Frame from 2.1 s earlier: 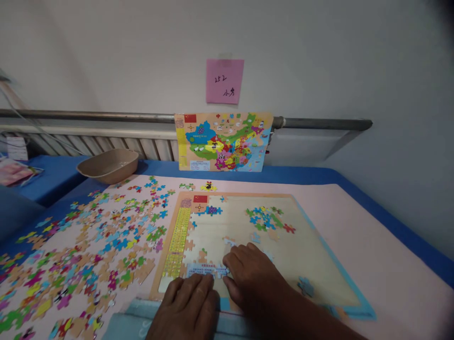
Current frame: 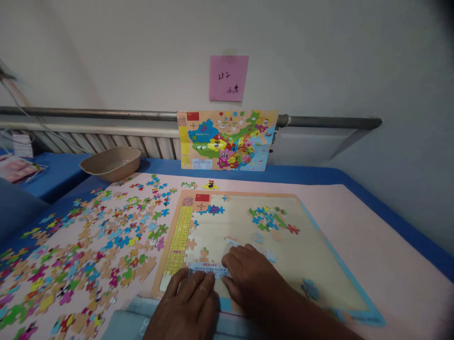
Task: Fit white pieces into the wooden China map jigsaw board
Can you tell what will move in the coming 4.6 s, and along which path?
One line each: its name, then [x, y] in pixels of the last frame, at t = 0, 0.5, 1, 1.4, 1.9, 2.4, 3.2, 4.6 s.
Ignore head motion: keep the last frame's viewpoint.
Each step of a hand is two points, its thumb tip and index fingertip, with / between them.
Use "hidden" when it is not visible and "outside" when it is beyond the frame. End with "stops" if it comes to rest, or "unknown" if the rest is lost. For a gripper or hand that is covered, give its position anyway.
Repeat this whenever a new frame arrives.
left hand: [215, 303]/[214, 293] [215, 302]/[215, 296] [215, 299]/[214, 295] [214, 299]/[214, 296] [214, 299]/[214, 297] [216, 296]/[215, 296] [218, 295]/[216, 291] outside
right hand: [225, 278]/[226, 276] [226, 278]/[223, 273] [230, 285]/[220, 276] [230, 287]/[222, 277] [230, 287]/[219, 274] [232, 269]/[233, 277] [226, 268]/[231, 278] [259, 261]/[261, 270]

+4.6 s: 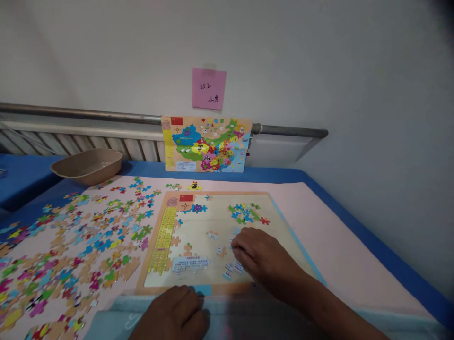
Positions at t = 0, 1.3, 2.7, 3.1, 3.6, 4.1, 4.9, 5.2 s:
white puzzle piece with blue text: [228, 272] [220, 268] [206, 272] [206, 272] [221, 267] stops
left hand: [205, 321]/[201, 321] [205, 315]/[200, 317] [205, 308]/[195, 322] [205, 309]/[195, 322] [205, 314]/[196, 320] stops
right hand: [235, 249]/[237, 256] [233, 277]/[224, 268] [210, 279]/[211, 274] [212, 278]/[211, 274] [230, 274]/[223, 270] [235, 277]/[224, 268] [232, 277]/[222, 268] [227, 275]/[222, 268]

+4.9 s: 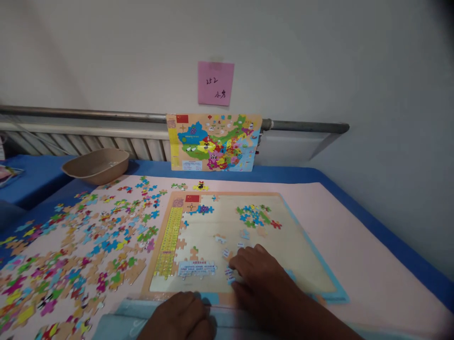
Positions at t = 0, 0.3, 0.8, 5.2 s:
right hand: [241, 285]/[230, 275] [236, 282]/[231, 274] [230, 276]/[227, 271] [264, 243]/[261, 244]

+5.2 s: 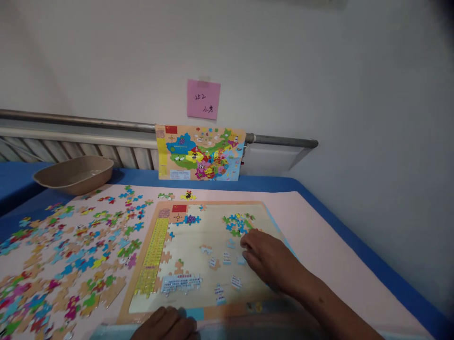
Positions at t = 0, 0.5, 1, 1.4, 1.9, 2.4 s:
right hand: [248, 251]/[245, 253] [237, 250]/[237, 255] [227, 254]/[230, 261] [235, 283]/[234, 280] [236, 297]/[229, 288] [231, 300]/[229, 293]

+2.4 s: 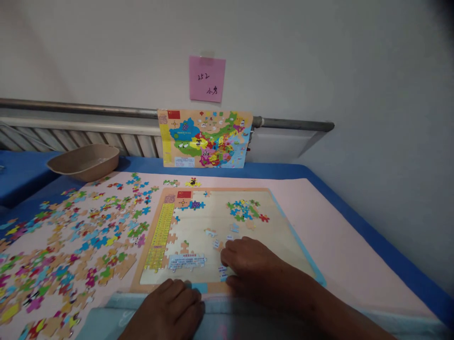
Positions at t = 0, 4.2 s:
left hand: [203, 327]/[205, 307] [199, 308]/[204, 303]
right hand: [234, 277]/[232, 272] [224, 255]/[221, 252]

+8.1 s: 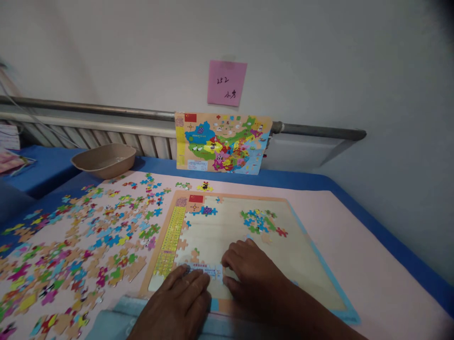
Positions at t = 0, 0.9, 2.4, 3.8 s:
right hand: [227, 278]/[225, 270] [225, 280]/[224, 267] [220, 283]/[221, 271] [224, 274]/[219, 270]

